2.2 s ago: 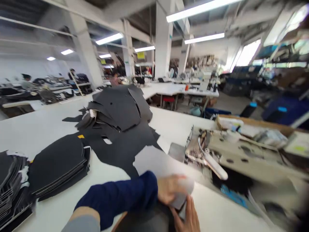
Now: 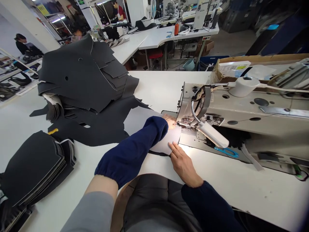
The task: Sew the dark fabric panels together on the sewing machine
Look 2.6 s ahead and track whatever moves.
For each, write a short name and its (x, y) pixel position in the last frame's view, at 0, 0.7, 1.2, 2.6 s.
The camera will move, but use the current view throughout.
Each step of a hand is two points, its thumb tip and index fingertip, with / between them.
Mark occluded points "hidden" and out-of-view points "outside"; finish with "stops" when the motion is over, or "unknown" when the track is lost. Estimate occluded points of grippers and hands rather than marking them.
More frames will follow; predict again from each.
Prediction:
small grey-backed fabric panel: (150, 128) (152, 126) (152, 126) (152, 113)
left hand: (174, 124)/(172, 126) (163, 150)/(171, 145) (167, 146)/(175, 142) (172, 129)/(175, 128)
right hand: (175, 155)/(170, 156) (169, 163)/(167, 156) (163, 162)/(165, 151) (161, 139)/(159, 133)

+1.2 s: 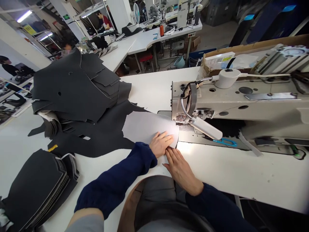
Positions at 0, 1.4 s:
small grey-backed fabric panel: (150, 128) (147, 115)
left hand: (167, 146)/(174, 141) (169, 128)/(172, 126)
right hand: (164, 162)/(165, 151) (160, 139)/(158, 134)

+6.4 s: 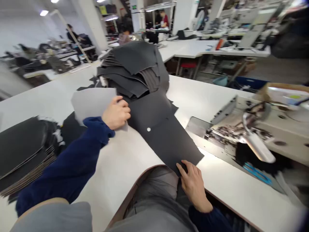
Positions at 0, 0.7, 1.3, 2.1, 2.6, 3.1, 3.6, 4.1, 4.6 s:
small grey-backed fabric panel: (96, 105) (179, 148) (174, 133) (177, 126) (179, 126) (183, 128) (184, 126) (184, 121) (186, 117)
large dark fabric panel: (162, 129) (152, 116) (147, 113) (149, 113) (151, 113) (156, 113) (154, 113) stops
left hand: (125, 116)/(129, 119) (196, 168)/(206, 164) (202, 143)/(197, 141) (205, 135)/(202, 133) (206, 136)/(206, 134) (190, 150)/(201, 151) (198, 148)/(206, 148) (196, 145)/(202, 146) (204, 139)/(206, 139)
right hand: (186, 174)/(177, 165) (194, 189)/(188, 188) (196, 174)/(189, 172) (199, 162)/(193, 161) (199, 161)/(193, 160) (190, 164)/(192, 157) (185, 158)/(189, 151) (187, 152)/(190, 146) (193, 146)/(192, 140)

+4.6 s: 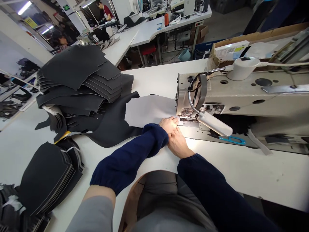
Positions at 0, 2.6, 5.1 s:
small grey-backed fabric panel: (151, 111) (251, 227) hidden
large dark fabric panel: (113, 124) (164, 202) hidden
left hand: (175, 126)/(178, 124) (136, 210)/(142, 179) (114, 132)/(116, 129)
right hand: (167, 137)/(166, 131) outside unknown

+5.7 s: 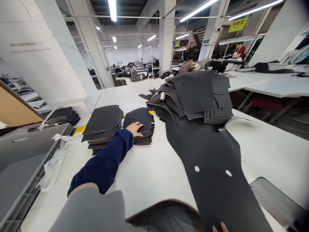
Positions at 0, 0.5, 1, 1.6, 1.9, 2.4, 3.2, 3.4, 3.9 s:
large dark fabric panel: (224, 161) (240, 207) (207, 157) (209, 157) (207, 151) (196, 143) (200, 144) stops
small grey-backed fabric panel: (138, 121) (192, 143) outside outside (263, 225) (250, 186) (262, 192) (264, 195) (261, 192)
left hand: (142, 135)/(143, 125) (212, 187)/(206, 186) outside outside outside (292, 230)/(283, 223) outside (243, 228)/outside outside

